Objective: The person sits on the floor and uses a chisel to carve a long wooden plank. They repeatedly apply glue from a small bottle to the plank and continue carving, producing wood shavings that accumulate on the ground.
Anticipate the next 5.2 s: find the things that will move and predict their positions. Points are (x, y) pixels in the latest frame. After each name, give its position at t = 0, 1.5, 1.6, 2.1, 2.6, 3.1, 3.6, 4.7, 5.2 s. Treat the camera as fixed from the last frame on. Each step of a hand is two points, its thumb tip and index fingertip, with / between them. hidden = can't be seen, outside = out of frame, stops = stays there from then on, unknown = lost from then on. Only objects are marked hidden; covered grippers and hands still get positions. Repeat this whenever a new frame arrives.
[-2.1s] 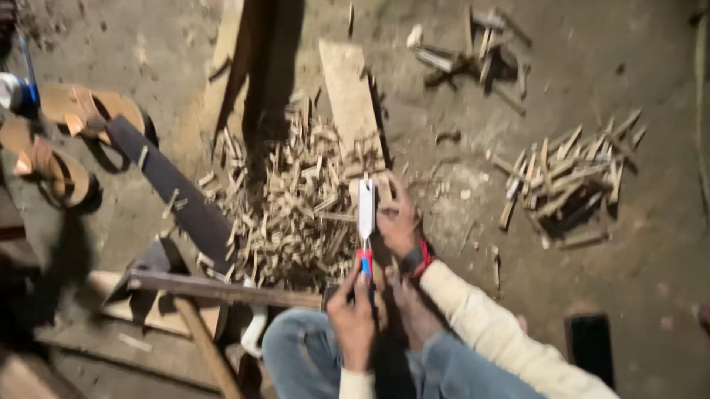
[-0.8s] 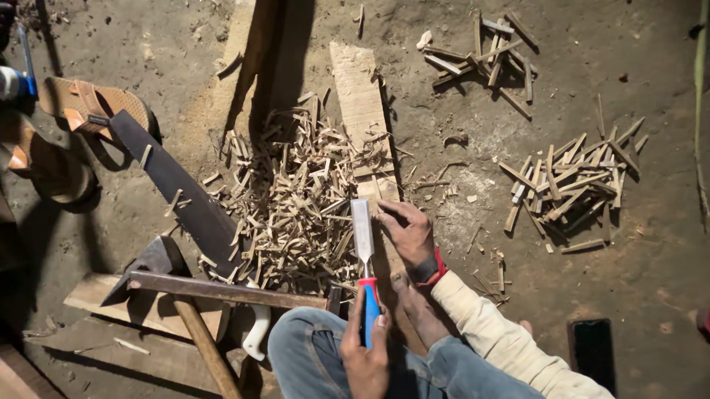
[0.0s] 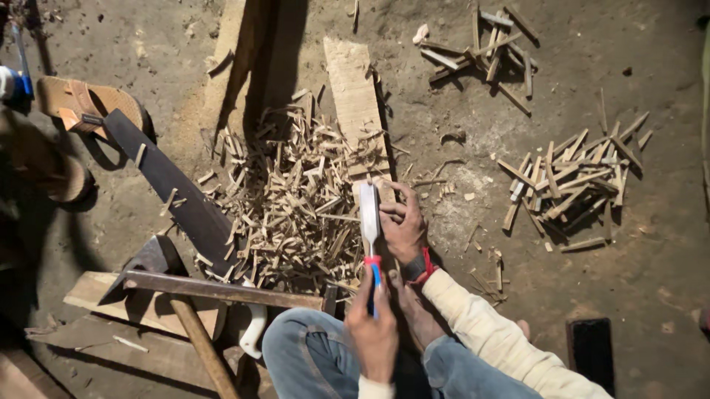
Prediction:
chisel with blue and red handle: (372, 250) (333, 236) (330, 256) (361, 269) (377, 271) (374, 232) (375, 260) (366, 237) (368, 245)
left hand: (380, 289)/(370, 268) (346, 275)/(326, 254) (345, 297)/(329, 274) (371, 311)/(355, 287) (384, 314)/(374, 290) (380, 265)/(370, 245) (379, 289)/(368, 268) (370, 277)/(361, 259) (371, 277)/(362, 260)
right hand: (380, 211)/(397, 184) (376, 203)/(375, 184) (376, 205)/(375, 190) (380, 210)/(379, 193) (379, 207)/(395, 177) (380, 202)/(396, 170) (375, 206)/(396, 174) stops

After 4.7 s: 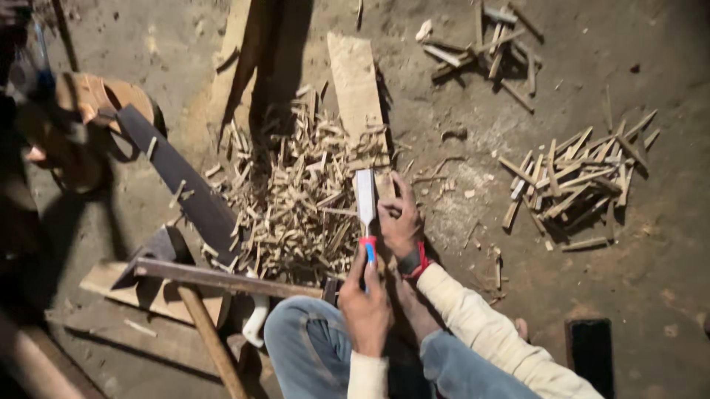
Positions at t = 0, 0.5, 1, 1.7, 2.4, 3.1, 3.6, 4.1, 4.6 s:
chisel with blue and red handle: (367, 232) (369, 240) (339, 246) (375, 256) (377, 235) (361, 271) (366, 268) (371, 271) (377, 271)
thin pale wooden stick: (372, 174) (368, 177) (373, 186) (380, 193) (378, 184) (380, 198) (510, 214) hidden hidden
short flat wooden stick: (442, 55) (442, 55) (442, 55) (442, 55) (442, 55) (442, 55) (442, 55) (440, 55) (428, 161)
left hand: (370, 271)/(362, 253) (371, 271)/(363, 254) (348, 283)/(331, 260) (381, 294)/(370, 271) (381, 265)/(374, 248) (369, 311)/(358, 290) (384, 306)/(363, 284) (392, 306)/(369, 285) (397, 307)/(374, 283)
right hand: (379, 206)/(397, 174) (377, 204)/(396, 173) (379, 199)/(378, 188) (385, 206)/(383, 194) (381, 200)/(382, 192) (386, 205)/(384, 198) (504, 222)/(521, 208) (450, 64)/(447, 50) (426, 174)/(443, 139)

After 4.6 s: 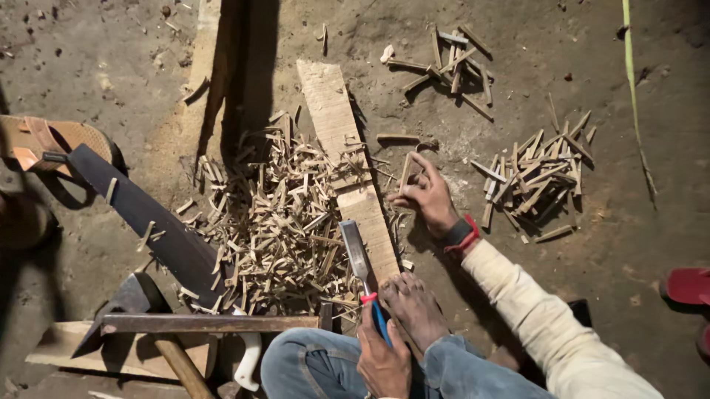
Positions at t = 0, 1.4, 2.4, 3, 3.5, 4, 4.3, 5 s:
chisel with blue and red handle: (366, 289) (296, 228) (311, 205) (357, 220) (374, 216) (334, 273) (363, 291) (361, 294)
short flat wooden stick: (405, 174) (369, 222) (363, 224) hidden hidden (380, 211) (384, 219) (391, 233)
left hand: (391, 322)/(365, 301) (328, 197)/(308, 199) (345, 177)/(330, 187) (398, 190)/(368, 189) (411, 204)/(381, 200) (315, 340)/(305, 305) (356, 348)/(352, 319) (356, 339)/(359, 323)
right hand: (403, 187)/(412, 152) (371, 228)/(368, 213) (374, 234)/(367, 221) (375, 233)/(373, 225) (378, 221)/(378, 213) (392, 205)/(395, 196) (396, 224)/(403, 219) (391, 221)/(385, 204)

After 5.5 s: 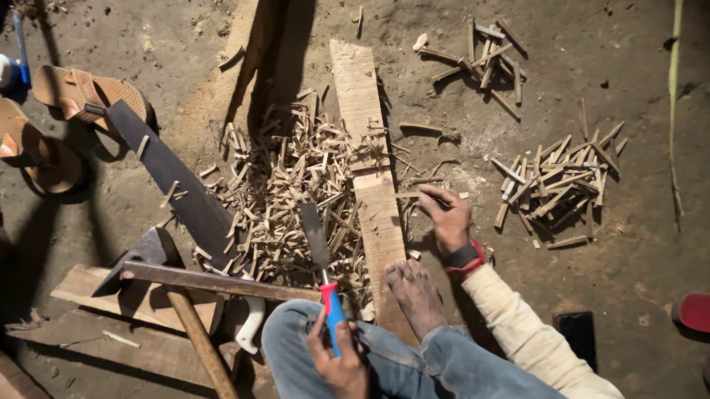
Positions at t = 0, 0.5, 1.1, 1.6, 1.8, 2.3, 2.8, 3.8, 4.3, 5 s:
chisel with blue and red handle: (326, 278) (347, 280) (354, 276) (371, 275) (372, 274) (373, 268) (364, 228) (365, 262) (368, 248) (369, 231)
short flat wooden stick: (410, 195) (368, 190) (369, 189) (367, 189) (367, 189) (366, 187) (363, 179) (365, 185) (363, 182) (363, 177)
left hand: (346, 325)/(330, 311) (359, 334)/(339, 319) (370, 327)/(345, 299) (382, 318)/(367, 295) (384, 318)/(369, 295) (382, 304)/(367, 283) (374, 261)/(360, 244) (376, 305)/(360, 283) (381, 284)/(367, 265) (380, 265)/(366, 248)
right hand: (423, 196)/(422, 185) (374, 204)/(381, 198) (372, 209)/(374, 188) (378, 211)/(386, 175) (377, 210)/(386, 173) (371, 208)/(386, 170) (378, 204)/(385, 166) (376, 208)/(382, 180) (376, 210)/(388, 172) (374, 207)/(387, 171)

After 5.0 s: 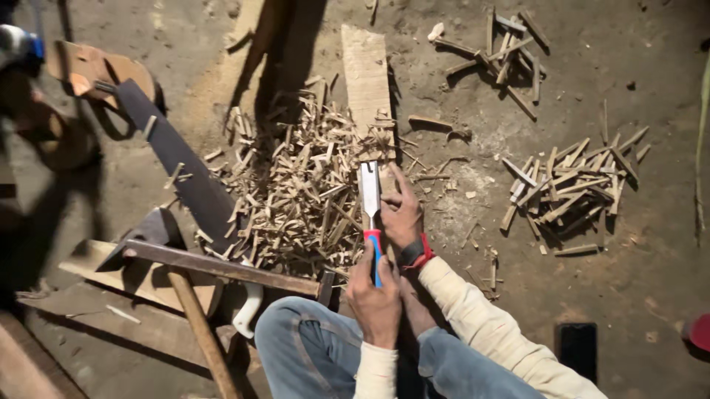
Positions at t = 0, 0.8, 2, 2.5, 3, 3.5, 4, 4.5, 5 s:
chisel with blue and red handle: (372, 225) (364, 222) (370, 251) (369, 246) (370, 252) (374, 217) (340, 244) (362, 250) (361, 247)
short flat wooden stick: (369, 170) hidden (372, 180) (370, 177) (369, 179) (369, 165) (381, 183) stops
left hand: (380, 259)/(367, 241) (368, 258)/(357, 238) (380, 294)/(368, 272) (380, 281)/(367, 259) (378, 292)/(366, 272) (381, 246)/(371, 231) (346, 285)/(333, 262) (367, 294)/(356, 269) (366, 291)/(354, 267)
right hand: (379, 201)/(395, 165) (376, 196)/(387, 169) (380, 200)/(395, 171) (378, 200)/(396, 170) (374, 200)/(393, 170) (381, 191)/(393, 157) (385, 192)/(386, 175) (383, 198)/(385, 184) (383, 198)/(383, 188)

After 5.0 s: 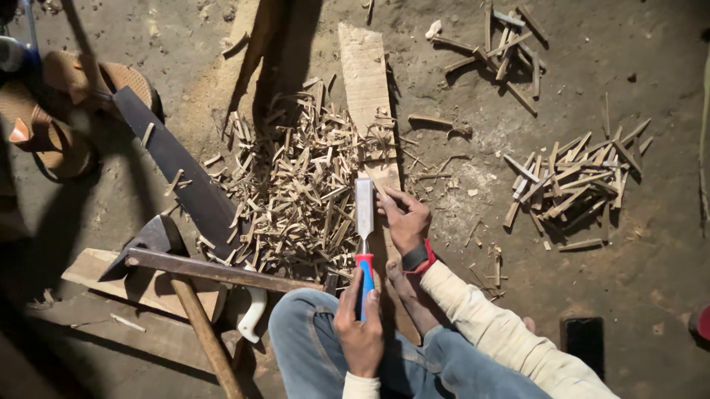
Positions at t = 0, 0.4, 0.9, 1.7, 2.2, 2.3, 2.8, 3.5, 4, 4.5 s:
chisel with blue and red handle: (364, 248) (367, 249) (373, 237) (354, 252) (360, 258) (360, 258) (359, 257) (364, 256) stops
short flat wooden stick: (378, 186) (376, 181) (376, 174) (386, 190) (496, 207) (552, 184) hidden hidden hidden hidden
straight wooden stick with whitish side: (521, 99) (521, 99) (521, 99) (521, 99) (521, 99) (521, 99) (517, 97) (427, 165) (398, 186) (402, 183)
left hand: (370, 292)/(358, 268) (371, 292)/(359, 269) (378, 276)/(368, 255) (363, 290)/(349, 272) (373, 294)/(356, 278) (374, 294)/(355, 277) (375, 293)/(356, 275) (379, 292)/(360, 276) (382, 292)/(363, 274) (384, 293)/(367, 275)
right hand: (385, 197)/(385, 188) (378, 202)/(378, 195) (384, 203)/(385, 195) (391, 200)/(389, 194) (496, 205)/(496, 204) (536, 207)/(544, 201) (513, 103)/(517, 91) (436, 175)/(425, 164) (407, 203)/(404, 185) (412, 200)/(406, 183)

